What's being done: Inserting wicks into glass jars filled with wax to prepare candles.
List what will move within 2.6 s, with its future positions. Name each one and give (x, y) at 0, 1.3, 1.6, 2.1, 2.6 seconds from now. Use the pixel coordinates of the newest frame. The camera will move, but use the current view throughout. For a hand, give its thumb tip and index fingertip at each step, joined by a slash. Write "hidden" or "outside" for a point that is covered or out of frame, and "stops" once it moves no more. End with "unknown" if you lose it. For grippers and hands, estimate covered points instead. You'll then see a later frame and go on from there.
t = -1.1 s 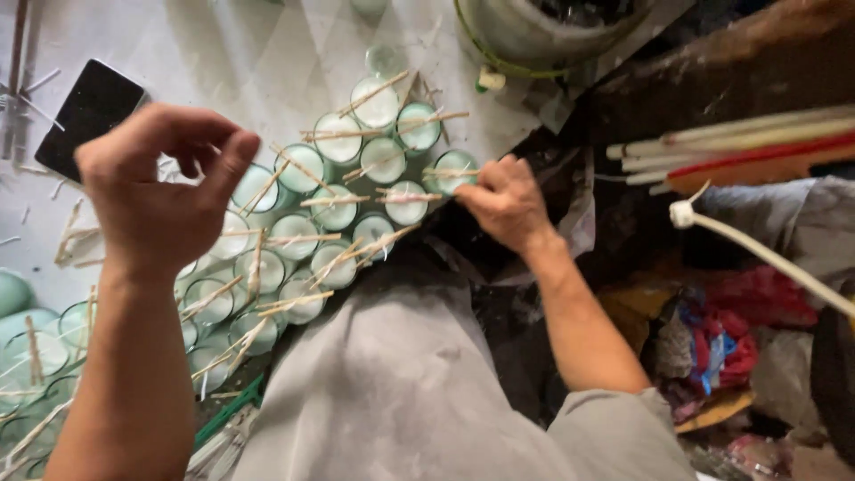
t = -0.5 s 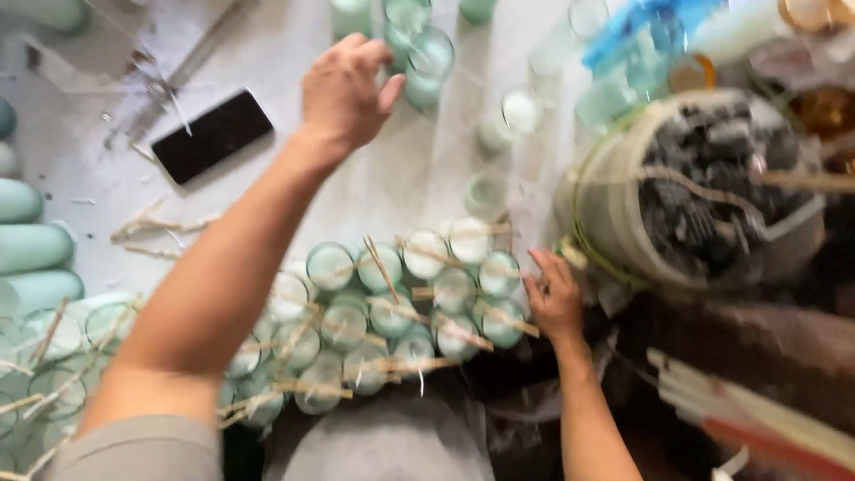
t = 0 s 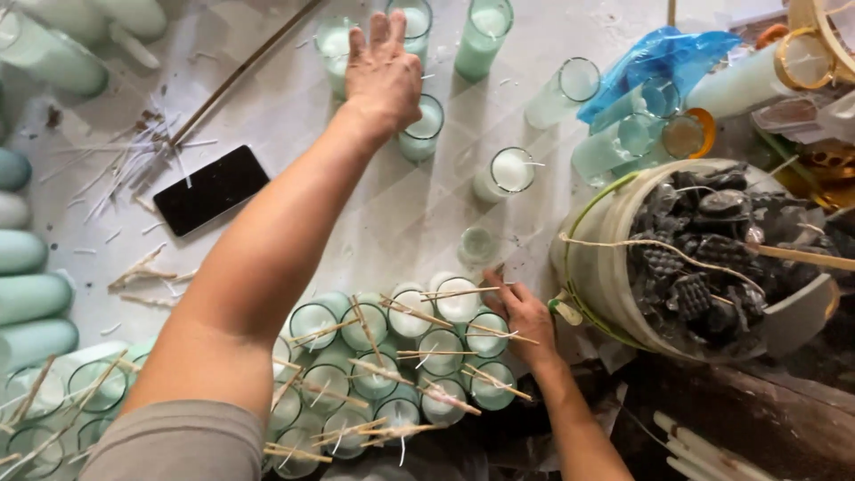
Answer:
bunch of three green glass candle jars: (413, 77) (403, 148) (395, 185) stops
green glass candle jar: (337, 53) (337, 53) (337, 53) (347, 73) (446, 96)
left hand: (408, 104)/(406, 71) (385, 151)/(388, 153) (370, 197)/(376, 192) (353, 35)/(365, 37) (434, 73)/(448, 67)
right hand: (491, 302)/(488, 273) (497, 293)/(493, 283) (499, 294)/(496, 283) (499, 296)/(498, 284) (502, 300)/(499, 290)

